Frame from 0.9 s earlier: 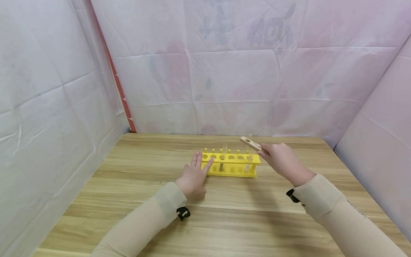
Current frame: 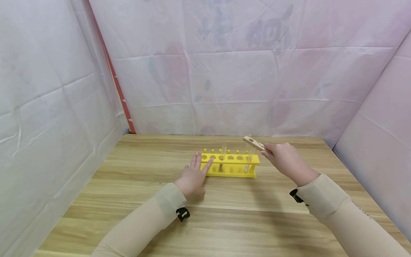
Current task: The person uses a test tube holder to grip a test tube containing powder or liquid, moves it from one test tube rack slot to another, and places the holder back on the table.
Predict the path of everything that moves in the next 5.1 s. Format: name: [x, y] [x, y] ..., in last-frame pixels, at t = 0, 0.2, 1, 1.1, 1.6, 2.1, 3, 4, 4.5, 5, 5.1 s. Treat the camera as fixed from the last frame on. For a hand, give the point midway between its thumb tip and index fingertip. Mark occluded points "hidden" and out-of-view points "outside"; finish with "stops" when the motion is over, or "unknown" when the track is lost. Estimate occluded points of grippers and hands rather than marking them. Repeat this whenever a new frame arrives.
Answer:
wooden test tube holder: [256, 144] [256, 144] [260, 145] [261, 145] [263, 146] [265, 146] [269, 147] [273, 153] [273, 155] stops
right hand: [272, 155] [272, 155] [277, 158] [277, 158] [279, 158] [281, 159] [285, 160] [289, 166] [291, 168] stops

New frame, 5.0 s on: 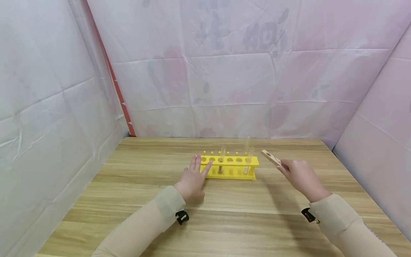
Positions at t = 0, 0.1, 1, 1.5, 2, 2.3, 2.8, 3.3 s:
wooden test tube holder: [273, 158] [273, 159] [274, 167] [275, 168] [276, 171] [277, 172] [276, 177] hidden
right hand: [290, 171] [290, 172] [291, 178] [291, 179] [292, 181] [292, 182] [292, 186] unknown

